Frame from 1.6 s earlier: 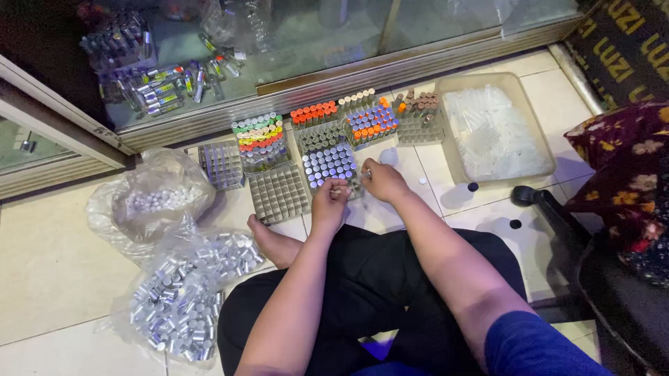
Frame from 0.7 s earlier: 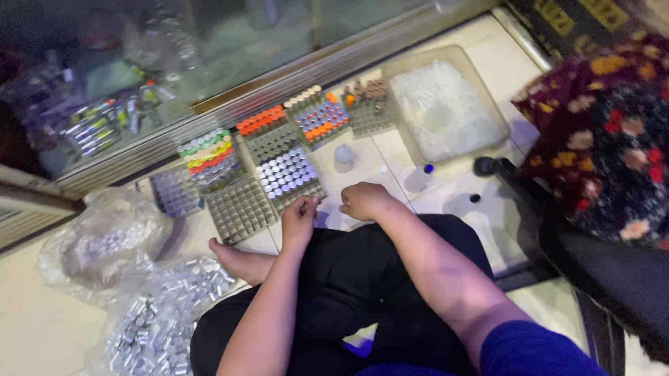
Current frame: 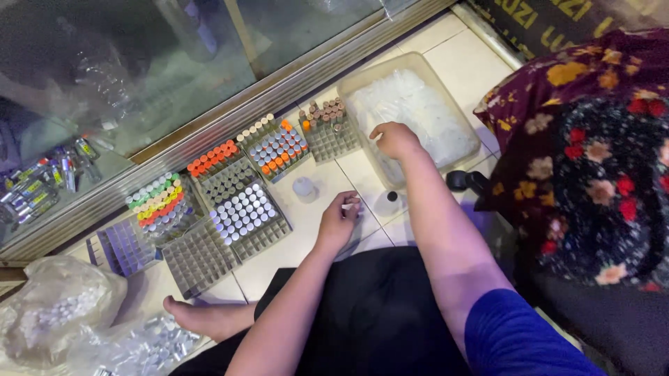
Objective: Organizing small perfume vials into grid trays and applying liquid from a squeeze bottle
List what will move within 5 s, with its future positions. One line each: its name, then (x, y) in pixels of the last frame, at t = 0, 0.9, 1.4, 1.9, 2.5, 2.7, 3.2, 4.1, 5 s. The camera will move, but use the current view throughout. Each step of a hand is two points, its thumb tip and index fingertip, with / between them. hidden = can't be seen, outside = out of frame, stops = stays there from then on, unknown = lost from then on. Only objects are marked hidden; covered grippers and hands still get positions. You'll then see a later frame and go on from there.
small glass perfume vial: (349, 207) (349, 200) (348, 193) (282, 239) (242, 238) (239, 240) (247, 235) (233, 243) (232, 245)
translucent plastic squeeze bottle: (304, 188) (304, 188) (304, 188) (304, 188) (306, 186) (306, 187) (277, 206) (257, 218) (259, 217)
left hand: (356, 206)/(357, 194) (358, 197)/(359, 191) (361, 190)/(351, 179) (289, 233)/(292, 227) (248, 231)/(252, 224) (248, 231)/(249, 225) (253, 228)/(259, 229) (240, 235)/(244, 243) (238, 237)/(243, 243)
right hand: (380, 141)/(373, 138) (363, 116)/(373, 101) (353, 155)/(350, 136) (313, 180)/(315, 187) (289, 205)/(304, 169) (295, 203)/(302, 179) (269, 227)/(269, 194) (270, 227)/(240, 205) (273, 225)/(240, 206)

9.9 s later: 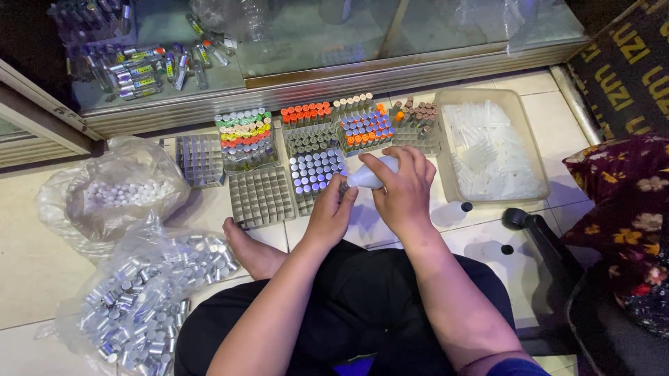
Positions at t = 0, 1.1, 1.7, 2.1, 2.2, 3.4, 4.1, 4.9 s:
small glass perfume vial: (344, 188) (341, 195) (340, 194) (340, 200) (340, 202) (265, 230) (115, 226) (103, 236)
translucent plastic squeeze bottle: (373, 172) (388, 168) stops
left hand: (354, 188)/(352, 194) (353, 193)/(352, 196) (352, 192)/(350, 193) (355, 199)/(353, 199) (354, 200)/(352, 200) (285, 227)/(283, 219) (128, 216)/(128, 211) (114, 225)/(115, 220)
right hand: (378, 184)/(362, 160) (374, 177)/(386, 158) (376, 187)/(393, 159) (401, 208)/(405, 193) (388, 232)/(390, 217) (309, 231)/(307, 226) (151, 195)/(148, 197) (131, 197)/(125, 191)

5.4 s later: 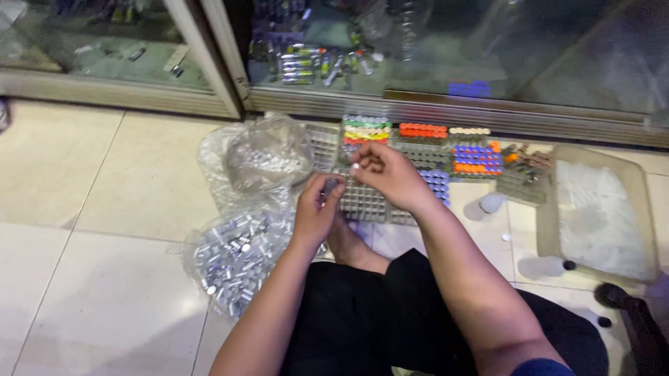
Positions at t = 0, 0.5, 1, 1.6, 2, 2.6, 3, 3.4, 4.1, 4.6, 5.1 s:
small glass perfume vial: (329, 188) (435, 229) (453, 248) (443, 242) (440, 231) (433, 233) (350, 225) (239, 231) (233, 239) (247, 240) (393, 219)
small white roller plug: (355, 166) (458, 221) (453, 230) (448, 238) (445, 227) (440, 227) (355, 219) (243, 224) (236, 232) (250, 233) (399, 214)
silver vial cap: hidden hidden hidden hidden hidden hidden hidden hidden hidden (262, 233) (454, 232)
left hand: (342, 183)/(344, 179) (453, 229)/(455, 227) (460, 254)/(466, 256) (453, 245)/(452, 245) (440, 236)/(446, 228) (437, 238)/(439, 228) (359, 228)/(357, 216) (250, 231)/(245, 220) (244, 240)/(237, 230) (257, 244)/(251, 232) (403, 229)/(397, 211)
right hand: (353, 173)/(352, 159) (459, 226)/(461, 221) (452, 254)/(458, 252) (449, 246)/(452, 242) (469, 242)/(465, 227) (499, 235)/(490, 228) (379, 234)/(374, 227) (261, 235)/(261, 235) (261, 228)/(253, 226) (268, 241)/(261, 228) (445, 241)/(441, 225)

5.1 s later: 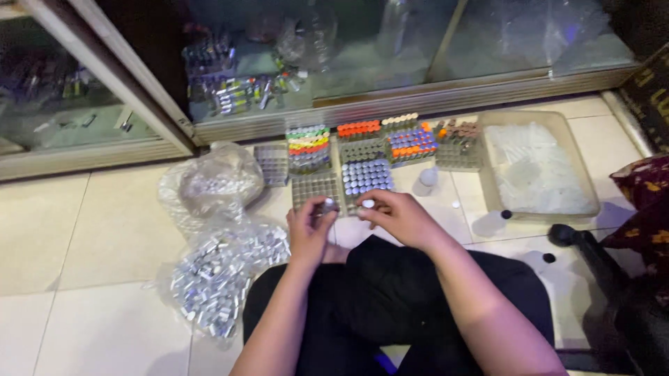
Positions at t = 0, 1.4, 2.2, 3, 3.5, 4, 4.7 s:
small glass perfume vial: (325, 208) (382, 215) (386, 220) (391, 219) (386, 211) (380, 208) hidden
silver vial cap: (368, 205) (391, 211) (397, 217) (399, 211) (400, 208) (395, 205) hidden
left hand: (335, 215)/(327, 200) (401, 226)/(395, 202) (397, 227)/(392, 218) (389, 224)/(390, 221) (393, 222)/(373, 203) (337, 178)/(382, 170) (322, 178)/(361, 174)
right hand: (361, 214)/(358, 201) (394, 210)/(409, 220) (398, 219)/(405, 217) (397, 204)/(397, 218) (390, 210)/(395, 206) (384, 204)/(389, 201) (428, 197)/(438, 196)

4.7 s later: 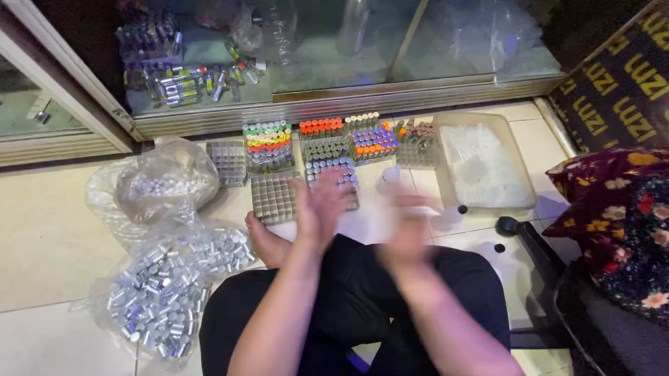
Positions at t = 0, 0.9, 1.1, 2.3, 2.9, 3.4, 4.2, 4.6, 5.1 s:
small glass perfume vial: hidden hidden (364, 222) (347, 227) (350, 231) (349, 228) (343, 222) stops
left hand: (291, 182)/(331, 178) (308, 186)/(345, 196) (313, 186)/(355, 188) (305, 184)/(348, 183) (324, 195)/(351, 201) (313, 192)/(348, 198) (317, 186)/(347, 193) (306, 184)/(345, 184) (327, 193)/(344, 195)
right hand: (404, 201)/(414, 200) (360, 219)/(370, 214) (360, 225)/(362, 213) (339, 223)/(345, 204) (340, 235)/(347, 221) (340, 232)/(346, 220) (332, 228)/(340, 211) (344, 215)/(357, 201) (330, 233)/(336, 215)

